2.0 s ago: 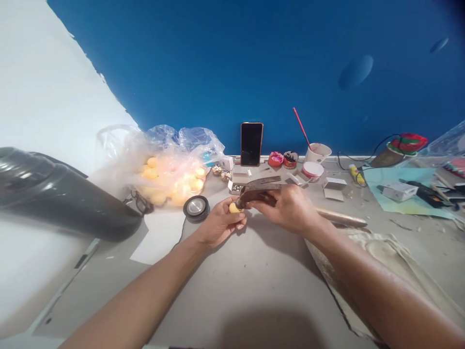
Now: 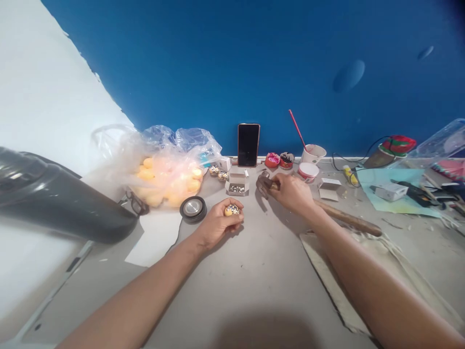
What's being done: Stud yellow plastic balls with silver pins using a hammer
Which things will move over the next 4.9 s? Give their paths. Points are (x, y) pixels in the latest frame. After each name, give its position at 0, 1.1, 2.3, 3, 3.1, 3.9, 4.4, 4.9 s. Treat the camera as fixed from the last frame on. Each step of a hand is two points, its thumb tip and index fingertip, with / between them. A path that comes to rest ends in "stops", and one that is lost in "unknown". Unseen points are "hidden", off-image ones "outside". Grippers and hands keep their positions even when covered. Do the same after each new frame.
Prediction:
claw hammer with wooden handle: (323, 207) (310, 204) stops
yellow ball studded with silver pins: (232, 210) (233, 211) (239, 210) stops
small silver pin: hidden hidden (247, 195) (251, 207) stops
left hand: (249, 217)/(241, 209) (250, 217)/(241, 210) (247, 218)/(249, 203) stops
right hand: (273, 188)/(273, 184) (240, 182)/(238, 185) (245, 198)/(251, 201) (250, 211)/(252, 209) (250, 210)/(252, 210) (251, 211)/(254, 212) stops

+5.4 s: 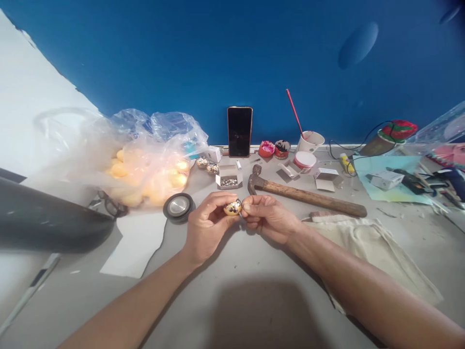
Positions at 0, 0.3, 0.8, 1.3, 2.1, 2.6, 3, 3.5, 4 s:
claw hammer with wooden handle: (304, 196) (304, 196) (304, 196) (304, 196) (304, 196) (311, 198) (315, 205) (263, 193) (257, 195)
yellow ball studded with silver pins: (232, 207) (231, 207) (235, 212) (236, 210) (232, 213) (224, 206) (220, 201) (225, 204) (223, 205)
left hand: (241, 214)/(237, 202) (241, 215)/(236, 201) (245, 224)/(239, 206) (246, 220)/(239, 202) (237, 214)/(240, 204) (233, 211)/(233, 200) (230, 207)/(228, 192) (232, 211)/(233, 202) (230, 212)/(232, 203)
right hand: (245, 208)/(248, 215) (241, 208)/(246, 213) (243, 214)/(246, 216) (240, 210)/(248, 210) (245, 205)/(249, 209) (264, 188)/(268, 185) (263, 187)/(268, 186) (256, 203)/(258, 199) (255, 202)/(257, 200)

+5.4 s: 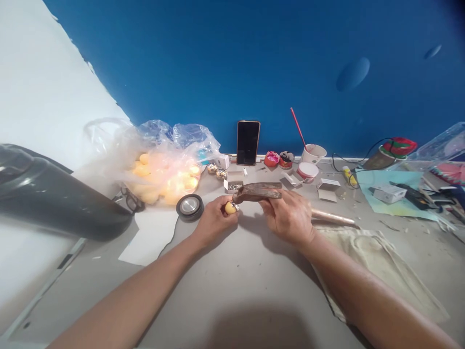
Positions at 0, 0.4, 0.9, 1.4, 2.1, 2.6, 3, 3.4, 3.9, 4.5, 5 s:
claw hammer with wooden handle: (264, 191) (260, 195) (262, 193) (269, 187) (320, 201) (315, 215) stops
yellow ball studded with silver pins: (230, 207) (230, 207) (230, 208) (230, 205) (226, 205) (222, 208) (224, 211) (220, 206) (222, 207) (224, 207) (231, 203)
small silver pin: hidden hidden hidden hidden hidden hidden hidden hidden hidden (236, 176) (241, 195)
left hand: (237, 213)/(240, 205) (238, 213)/(242, 205) (237, 214)/(239, 209) (238, 213)/(240, 201) (226, 194)/(232, 198) (225, 193)/(228, 202) (234, 205)/(230, 203) (221, 188)/(228, 199) (222, 190)/(230, 201) (222, 188)/(231, 200) (232, 200)/(235, 192)
right hand: (260, 200)/(262, 198) (260, 200)/(262, 199) (259, 201)/(261, 198) (263, 195)/(266, 195) (269, 198)/(270, 193) (267, 199)/(266, 194) (256, 185)/(256, 189) (238, 181)/(238, 185) (238, 180)/(238, 184) (240, 180)/(238, 181) (240, 195)/(245, 197)

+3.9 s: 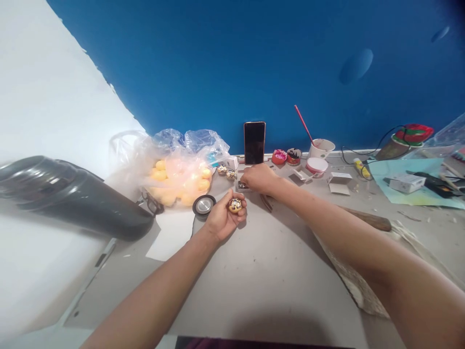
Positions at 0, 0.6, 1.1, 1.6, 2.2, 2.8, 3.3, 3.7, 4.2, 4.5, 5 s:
yellow ball studded with silver pins: (235, 205) (236, 205) (243, 200) (244, 201) stops
small silver pin: hidden (245, 175) (253, 192) (260, 189) (260, 191) (256, 196) (255, 199) stops
left hand: (233, 189)/(241, 199) (233, 187)/(242, 198) (243, 198)/(246, 190) (243, 195)/(247, 191) (241, 195)/(247, 191) (254, 204)/(248, 191) (257, 206)/(249, 194) stops
right hand: (247, 179)/(247, 183) (249, 178)/(247, 179) (251, 192)/(256, 194) (263, 189)/(263, 192) (262, 192)/(263, 194) (256, 199)/(259, 202) (255, 202)/(258, 203) stops

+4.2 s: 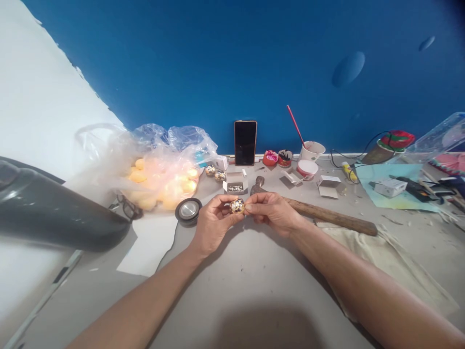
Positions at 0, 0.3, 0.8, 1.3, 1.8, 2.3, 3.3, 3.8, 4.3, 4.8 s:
claw hammer with wooden handle: (316, 212) (316, 212) (316, 212) (316, 212) (316, 212) (316, 212) (316, 212) (317, 212) (317, 211) (261, 197)
yellow ball studded with silver pins: (237, 207) (237, 206) (236, 206) (239, 210) (239, 207) (238, 212) (239, 212) (235, 205) (228, 205) (225, 209)
left hand: (246, 214)/(237, 201) (247, 213)/(237, 201) (247, 213)/(236, 201) (249, 218)/(239, 204) (245, 212)/(242, 197) (244, 214)/(247, 202) (245, 215)/(247, 202) (239, 207)/(239, 196) (238, 210)/(233, 198) (234, 211)/(236, 203)
right hand: (244, 208)/(247, 210) (244, 209)/(247, 209) (242, 209)/(245, 212) (245, 214)/(250, 212) (241, 212)/(250, 212) (244, 215)/(245, 208) (249, 207)/(249, 207) (266, 200)/(267, 191) (267, 194)/(269, 193) (248, 205)/(252, 200)

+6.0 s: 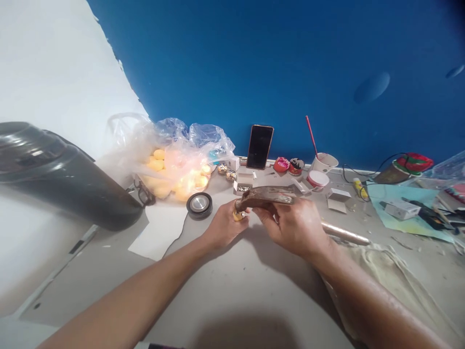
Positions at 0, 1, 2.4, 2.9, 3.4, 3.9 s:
claw hammer with wooden handle: (270, 196) (269, 190) (268, 197) (267, 197) (271, 193) (335, 215)
left hand: (246, 219)/(250, 213) (248, 220)/(248, 188) (251, 221)/(251, 214) (252, 219)/(248, 218) (253, 220)/(246, 222) (246, 203)/(253, 211)
right hand: (257, 209)/(257, 202) (264, 204)/(266, 206) (263, 209)/(265, 209) (263, 208)/(263, 207) (262, 208)/(261, 203) (279, 193)/(282, 190)

